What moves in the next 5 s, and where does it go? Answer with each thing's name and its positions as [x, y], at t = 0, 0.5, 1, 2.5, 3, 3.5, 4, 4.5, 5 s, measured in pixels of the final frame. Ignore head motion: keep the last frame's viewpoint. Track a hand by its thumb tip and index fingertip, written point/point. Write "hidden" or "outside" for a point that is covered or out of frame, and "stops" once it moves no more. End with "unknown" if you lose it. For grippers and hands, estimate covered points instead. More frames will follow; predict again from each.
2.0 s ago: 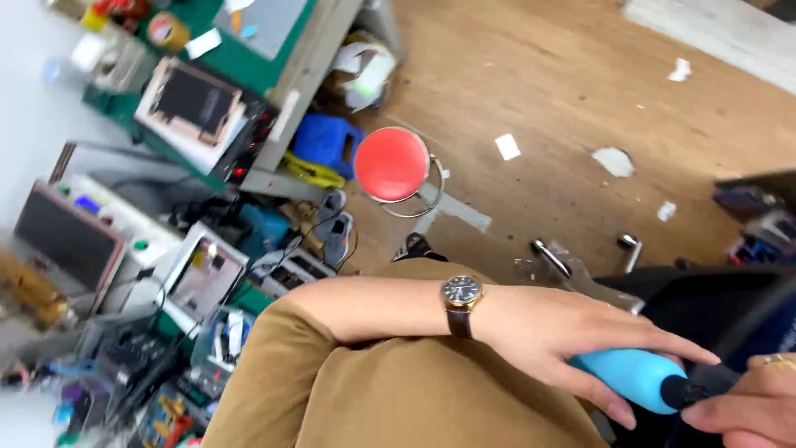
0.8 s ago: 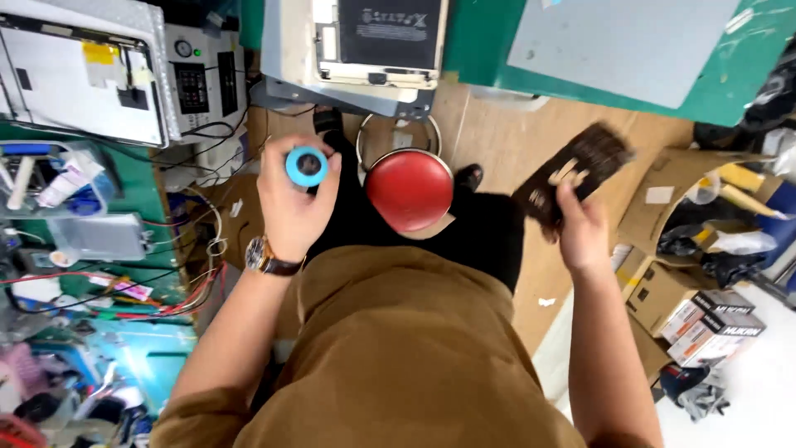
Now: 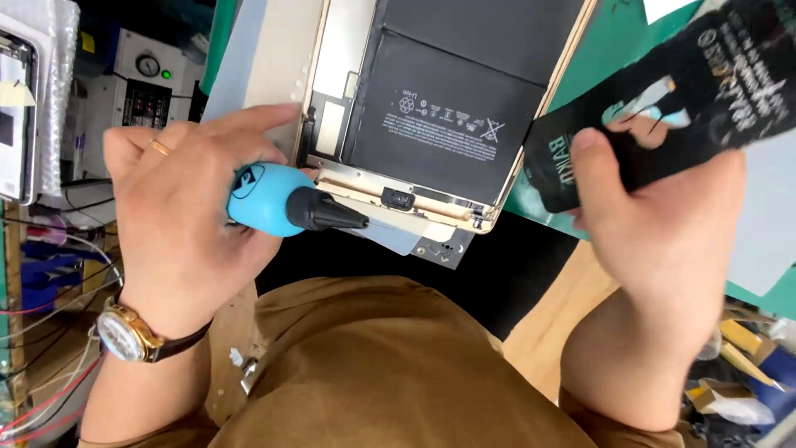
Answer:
blue squeeze bottle with black needle nozzle: [280, 202] [259, 174] [243, 152] [238, 153] [426, 422] [669, 272] [655, 231] [628, 238] [610, 249]
black BAIKO plastic card: [659, 109] [588, 150] [532, 183] [531, 195] [580, 187] stops

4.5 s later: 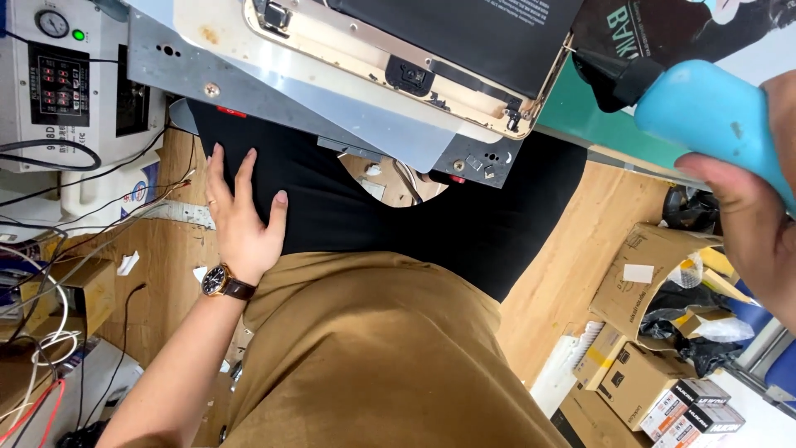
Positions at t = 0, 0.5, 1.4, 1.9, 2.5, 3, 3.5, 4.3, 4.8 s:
blue squeeze bottle with black needle nozzle: [703, 112] [698, 118] [711, 103] [708, 105] outside [794, 56] stops
small blue pry pick: hidden hidden hidden hidden hidden hidden hidden [717, 128] [524, 80]
left hand: [279, 193]/[254, 153] [278, 193]/[254, 154] [278, 200]/[254, 160] [278, 206]/[254, 165] [285, 205]/[259, 164] [327, 224]/[328, 202] [452, 209]/[463, 162] [421, 159]/[404, 79] [406, 127]/[376, 32]
right hand: [682, 170]/[732, 140] [667, 166]/[737, 166] [706, 119]/[715, 85] [709, 120]/[724, 105] outside [789, 149]/[777, 142] [752, 25]/[730, 27] [734, 131]/[734, 106] [552, 80]/[554, 80]

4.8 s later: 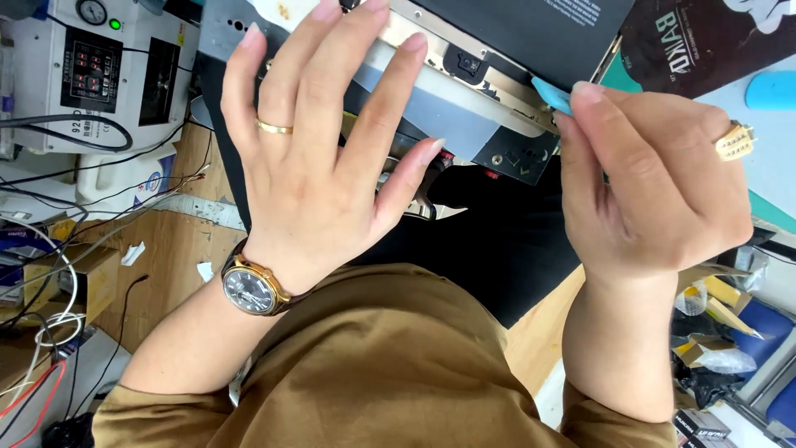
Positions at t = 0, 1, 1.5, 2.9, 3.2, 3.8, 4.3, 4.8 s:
small blue pry pick: [552, 95] [523, 112] [521, 114] [521, 115] [521, 117] [526, 114] [544, 120] [623, 99]
left hand: [440, 130]/[420, 41] [407, 130]/[300, 4] [397, 128]/outside [370, 138]/outside [370, 137]/outside [370, 136]/outside [372, 117]/outside [376, 66]/outside
right hand: [578, 95]/[580, 96] [525, 122]/[533, 126] [517, 131]/[524, 126] [499, 175]/[517, 132] [500, 178]/[516, 135] [501, 180]/[514, 134] [589, 124]/[572, 114] [675, 85]/[673, 73]

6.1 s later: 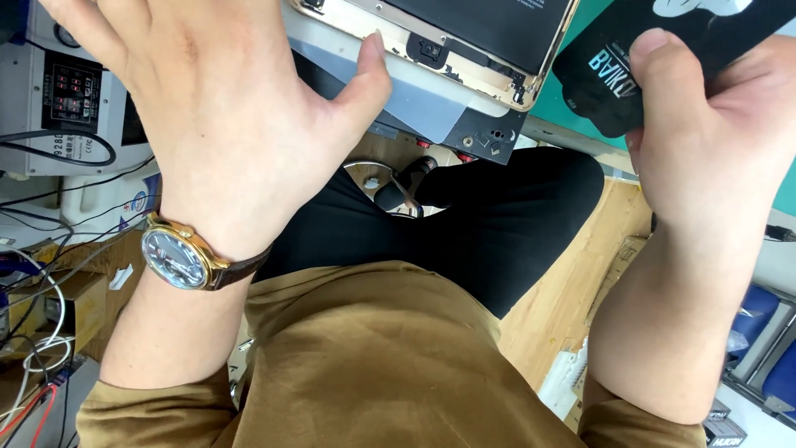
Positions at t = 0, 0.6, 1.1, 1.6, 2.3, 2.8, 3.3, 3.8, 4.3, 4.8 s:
black BAIKO plastic card: [665, 44] [657, 47] [648, 52] [652, 40] outside [785, 72] [704, 112] [704, 119] [659, 126] [659, 126]
opened gold tablet with exposed battery: [448, 31] [448, 31] [448, 31] [448, 31] outside outside outside outside outside [491, 1]
right hand: [656, 41]/[658, 118] [590, 59]/[605, 76] [575, 57]/[595, 85] [590, 56]/[627, 34] [599, 64]/[613, 75] [611, 160]/[617, 145] [542, 194]/[525, 147] [548, 202]/[530, 174] [740, 86]/[795, 72] outside

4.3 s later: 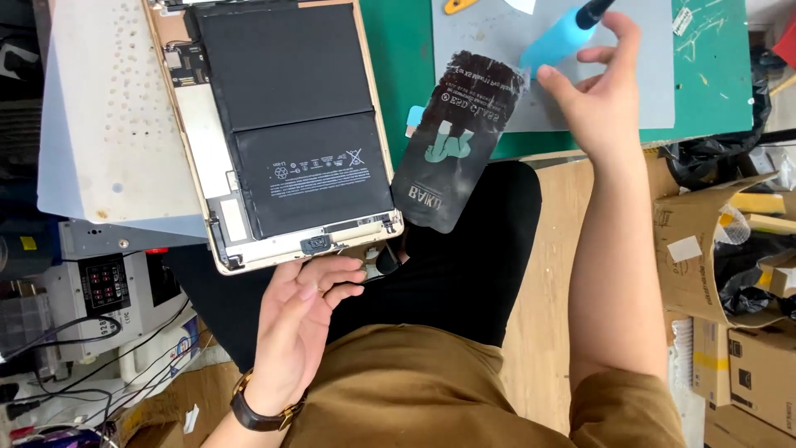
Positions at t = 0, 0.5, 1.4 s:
left hand: [314, 281]/[327, 279] [317, 302]/[326, 298] [217, 261]/[217, 245]
right hand: [547, 69]/[585, 38] [433, 38]/[445, 18] [390, 216]/[390, 186]

